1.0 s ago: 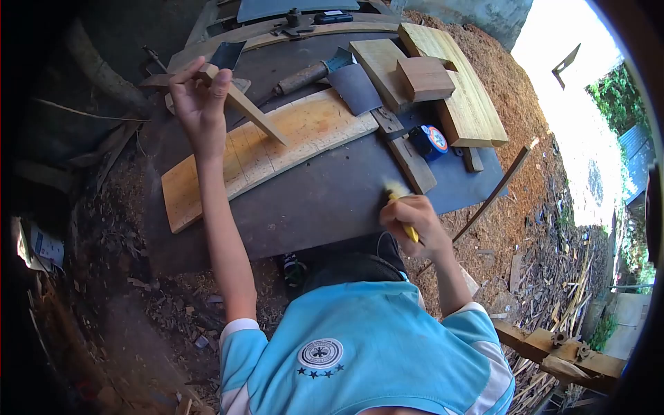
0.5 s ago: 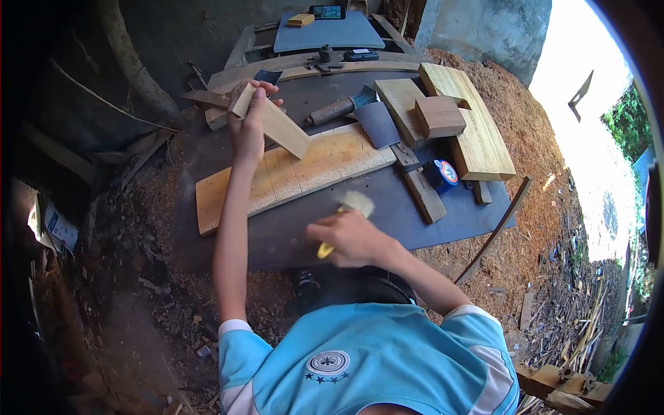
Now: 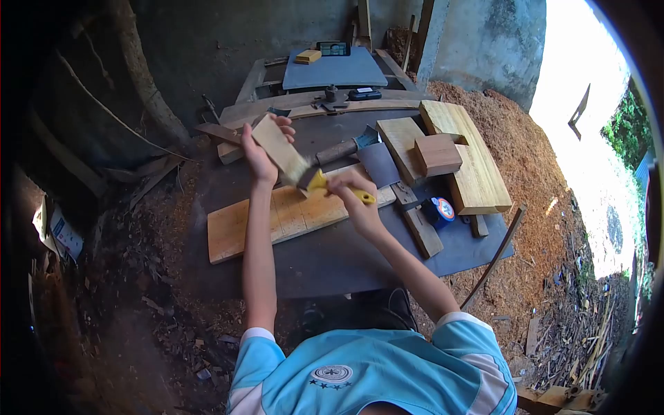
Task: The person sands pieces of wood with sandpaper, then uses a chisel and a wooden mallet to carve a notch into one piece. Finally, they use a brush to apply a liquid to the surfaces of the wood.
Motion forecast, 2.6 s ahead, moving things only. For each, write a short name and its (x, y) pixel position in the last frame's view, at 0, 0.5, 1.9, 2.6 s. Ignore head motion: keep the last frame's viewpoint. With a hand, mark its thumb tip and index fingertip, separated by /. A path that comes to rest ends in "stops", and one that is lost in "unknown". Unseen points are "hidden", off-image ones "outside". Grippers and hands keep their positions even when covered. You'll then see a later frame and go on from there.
small light wooden slat: (282, 151) (283, 152) (283, 168) (251, 176)
yellow-handled paintbrush: (327, 185) (323, 167) (320, 147) (335, 124)
left hand: (244, 124)/(276, 118) (250, 137)/(278, 120) (258, 135)/(281, 138) (248, 138)/(247, 136)
right hand: (335, 187)/(331, 188) (336, 162)/(331, 162) (332, 163)/(321, 160) (328, 139)/(319, 135)

